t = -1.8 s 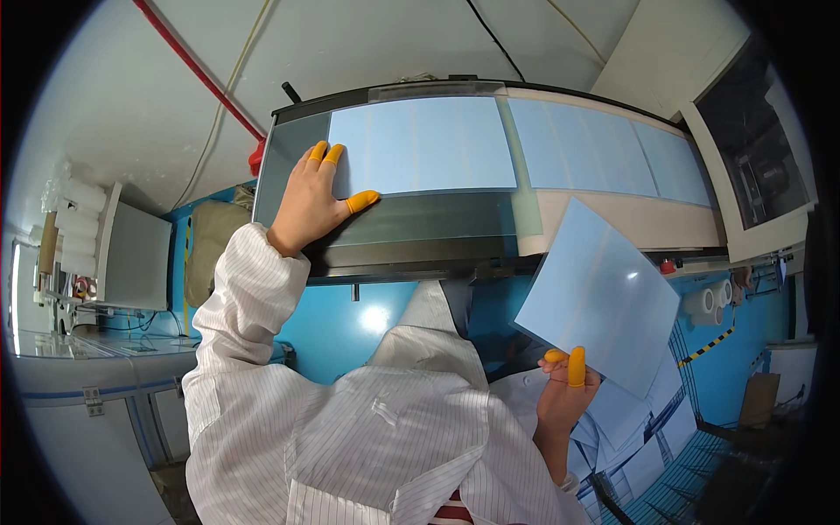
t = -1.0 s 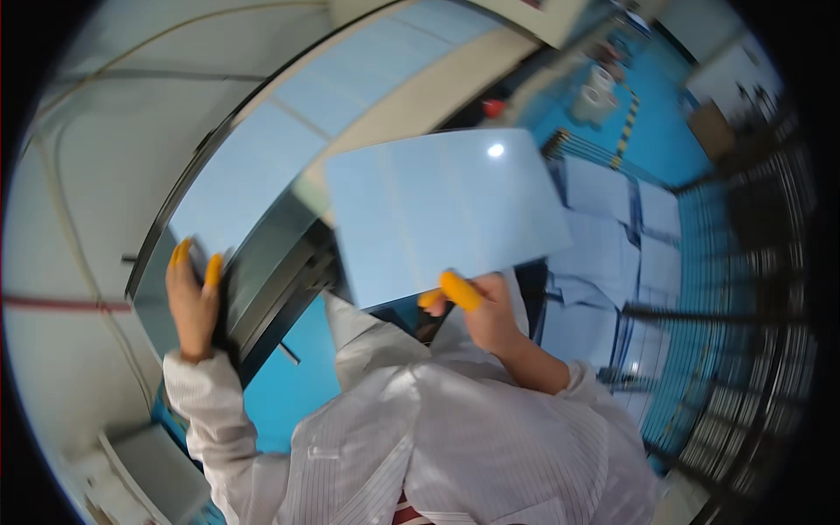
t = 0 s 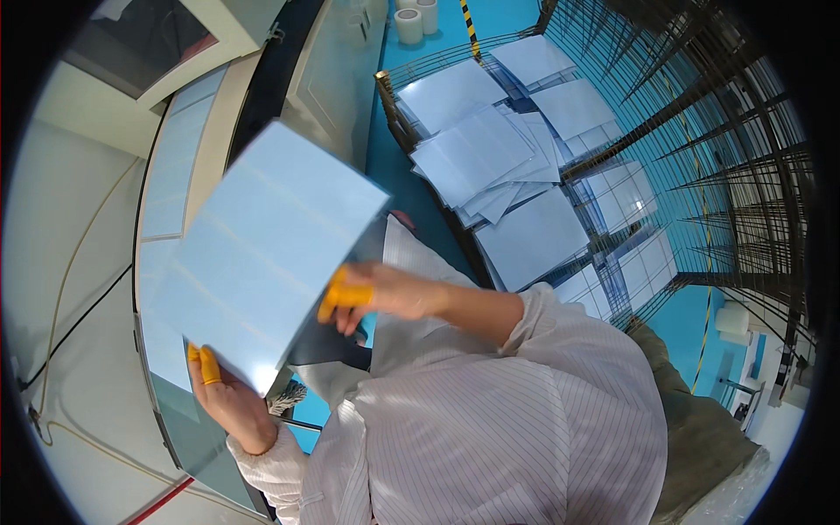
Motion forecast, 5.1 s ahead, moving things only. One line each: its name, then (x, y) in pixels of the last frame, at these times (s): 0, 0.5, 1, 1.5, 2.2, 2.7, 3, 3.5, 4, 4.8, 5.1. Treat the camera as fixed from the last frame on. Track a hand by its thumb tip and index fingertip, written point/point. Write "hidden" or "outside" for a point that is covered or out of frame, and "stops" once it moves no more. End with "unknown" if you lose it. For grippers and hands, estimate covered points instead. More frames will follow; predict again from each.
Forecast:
light blue sheet: (269, 249) (163, 304) (168, 435) (152, 433) (136, 398) (133, 371) (104, 327) stops
stack of light blue sheets: (475, 157) (489, 158) (476, 153) (478, 147) (462, 130) (269, 287) (257, 336) (257, 333) (254, 331) (303, 345) (269, 328)
light blue sheet: hidden hidden hidden hidden hidden hidden hidden hidden (263, 321) (233, 353) (185, 364)
left hand: (202, 357)/(199, 334) (152, 402)/(151, 387) (211, 488)/(205, 481) (213, 426)/(190, 437) (199, 389)/(173, 402) (184, 397)/(174, 394) (184, 397)/(172, 391) (217, 401)/(206, 399) (212, 386)/(194, 385) (193, 417)/(185, 410) (178, 432)/(172, 426)
right hand: (338, 289)/(323, 294) (521, 163)/(539, 178) (505, 159)/(503, 153) (520, 157)/(522, 148) (520, 128)/(512, 128) (332, 235)/(323, 214) (307, 288)/(294, 271) (313, 291)/(302, 271) (318, 301)/(311, 273) (325, 292)/(317, 273) (328, 282)/(325, 262)

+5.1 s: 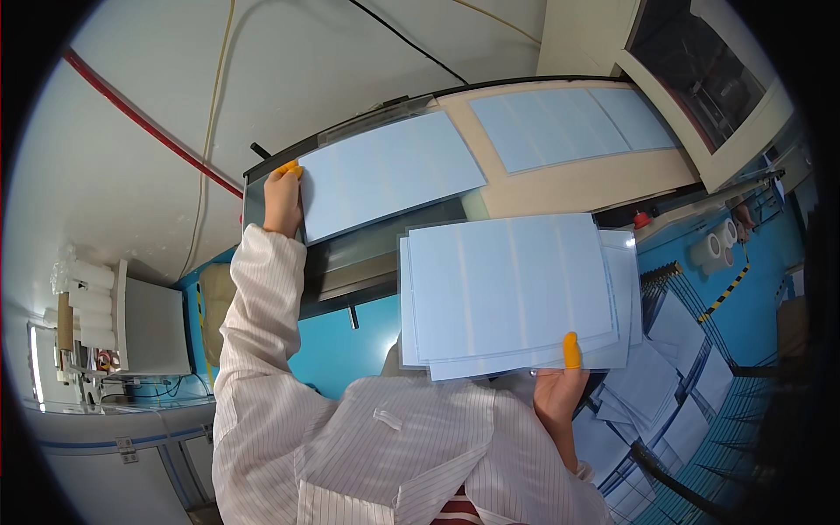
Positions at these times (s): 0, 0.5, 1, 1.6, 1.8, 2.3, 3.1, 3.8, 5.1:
stack of light blue sheets: (514, 294) (511, 296) (511, 294) (517, 297) (532, 331) (513, 303) (511, 302) (506, 298) (517, 292)
light blue sheet: (390, 171) (418, 157) (459, 146) (616, 122) stops
light blue sheet: hidden hidden hidden (506, 285) (459, 255) (366, 184) (403, 163) (441, 155) (506, 135)
left hand: (295, 174)/(297, 163) (369, 215)/(341, 174) (416, 192)/(385, 154) (408, 236)/(404, 224) (332, 216)/(344, 204) (276, 173)/(277, 170) (354, 218)/(326, 185) (369, 195)/(356, 167) (249, 198)/(254, 190)
right hand: (577, 343)/(579, 324) (579, 344)/(578, 326) (578, 342)/(577, 323) (583, 338)/(582, 319) (574, 343)/(574, 322) (576, 343)/(573, 325) (579, 340)/(579, 322) (570, 344)/(566, 318) (560, 342)/(544, 330)

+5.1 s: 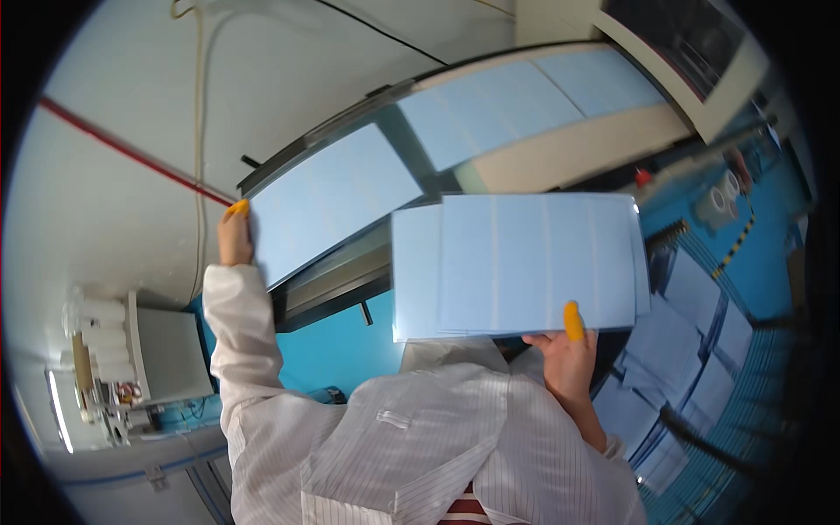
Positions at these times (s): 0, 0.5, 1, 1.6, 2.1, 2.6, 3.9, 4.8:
stack of light blue sheets: (522, 265) (521, 258) (511, 260) (515, 258) (510, 259) (510, 319) (497, 273) (517, 258)
light blue sheet: (331, 199) (342, 177) (375, 155) (415, 140) (575, 75) stops
light blue sheet: hidden hidden hidden hidden hidden (473, 217) (376, 152) (425, 136)
left hand: (242, 212)/(246, 204) (309, 231)/(281, 207) (354, 212)/(316, 181) (346, 195)/(333, 175) (389, 192)/(384, 169) (330, 196)/(340, 183) (340, 218)/(304, 191) (346, 185)/(333, 167)
right hand: (574, 310)/(555, 301) (580, 309)/(563, 298) (576, 312)/(558, 297) (554, 317)/(542, 309) (551, 319)/(544, 309) (536, 326)/(532, 316) (551, 316)/(551, 312) (574, 314)/(567, 294)

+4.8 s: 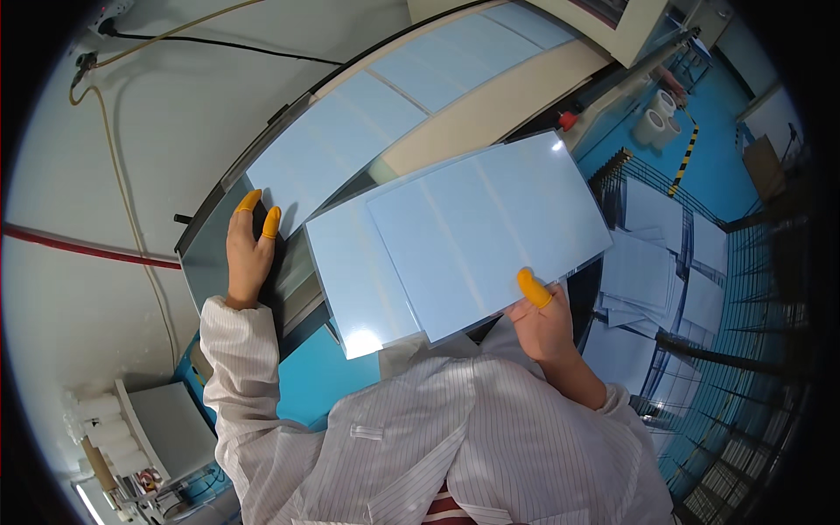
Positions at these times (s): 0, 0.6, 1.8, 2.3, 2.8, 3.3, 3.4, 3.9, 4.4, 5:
stack of light blue sheets: (459, 239) (479, 232) hidden hidden hidden hidden hidden hidden hidden hidden
light blue sheet: (332, 144) (518, 30) stops
light blue sheet: hidden (347, 262) (271, 198) (294, 170) (325, 144) (404, 84) stops
light blue sheet: hidden hidden (525, 211) (511, 210) (516, 219) (539, 221) (503, 188) (303, 146) (256, 241) (272, 201)
stack of light blue sheets: hidden hidden hidden hidden (648, 278) (648, 278) (648, 278) (625, 270) (648, 282) (645, 246)
left hand: (274, 215)/(258, 200) (304, 263)/(309, 240) (264, 263)/(222, 246) (293, 237)/(244, 220) (258, 229)/(245, 211) (381, 226)/(382, 197) (370, 211)/(365, 183) (201, 229)/(211, 207) (196, 309)/(197, 297) (269, 267)/(225, 248)
right hand: (534, 279)/(522, 261) (534, 277)/(513, 265) (577, 255)/(556, 235) (569, 259)/(550, 235) (511, 271)/(491, 252) (553, 277)/(522, 251) (594, 270)/(565, 244) (640, 293)/(639, 325) (659, 297)/(650, 294) (676, 276)/(669, 273)

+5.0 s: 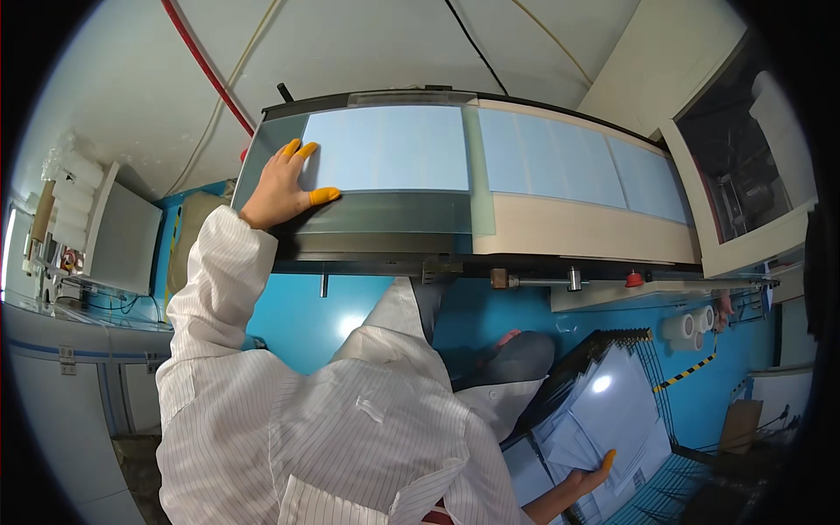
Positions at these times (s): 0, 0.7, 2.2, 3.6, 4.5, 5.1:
light blue sheet: (387, 148) (446, 146) (624, 179) stops
stack of light blue sheets: (606, 413) (536, 331) (524, 332) (559, 319) (498, 319) (506, 324)
light blue sheet: hidden hidden (336, 165) (420, 149) (534, 157) (534, 157)
light blue sheet: hidden hidden hidden hidden (496, 312) (348, 155)
left hand: (333, 193)/(311, 146) (387, 183)/(366, 137) (241, 148)/(251, 137) (376, 186)/(370, 143) (413, 231)/(415, 204) (258, 143)/(268, 131)
right hand: (612, 453)/(609, 446) (571, 380)/(578, 366) (557, 380)/(559, 360) (571, 397)/(575, 373) (520, 387)/(533, 362) (524, 385)/(532, 362)

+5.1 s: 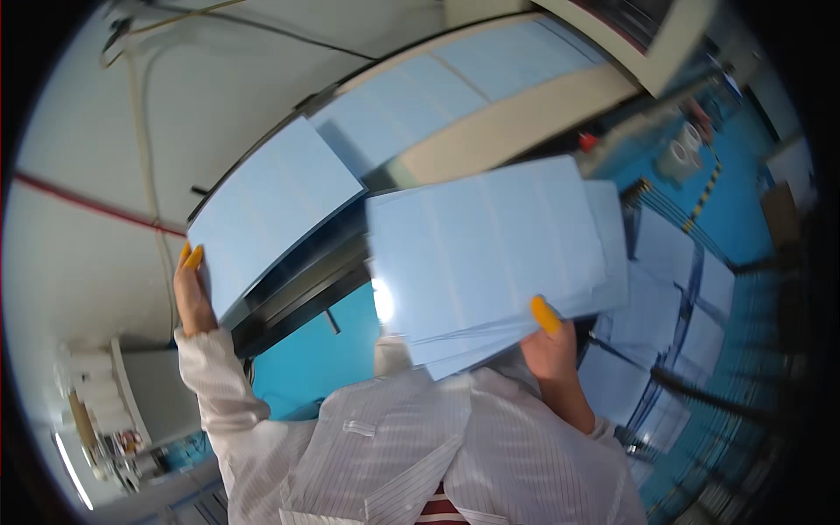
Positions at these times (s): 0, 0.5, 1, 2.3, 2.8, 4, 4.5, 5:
stack of light blue sheets: (488, 260) (508, 244) (501, 243) (513, 234) (505, 237) (509, 240) (530, 293) (518, 252)
light blue sheet: (272, 210) (276, 189) (275, 187) (305, 165) (351, 135) (382, 100) stops
light blue sheet: hidden hidden hidden hidden hidden (495, 225) (439, 204) (325, 161)
left hand: (196, 253)/(198, 237) (220, 224)/(211, 216) (259, 258)/(232, 237) (294, 227)/(265, 204) (334, 192)/(305, 168) (397, 213)/(375, 183) (328, 205)/(316, 178) (243, 191)/(236, 179)
right hand: (541, 305)/(536, 278) (567, 296)/(554, 274) (559, 288)/(546, 266) (576, 289)/(560, 270) (567, 290)/(552, 268) (560, 292)/(558, 272) (560, 292)/(557, 271) (578, 281)/(572, 265)

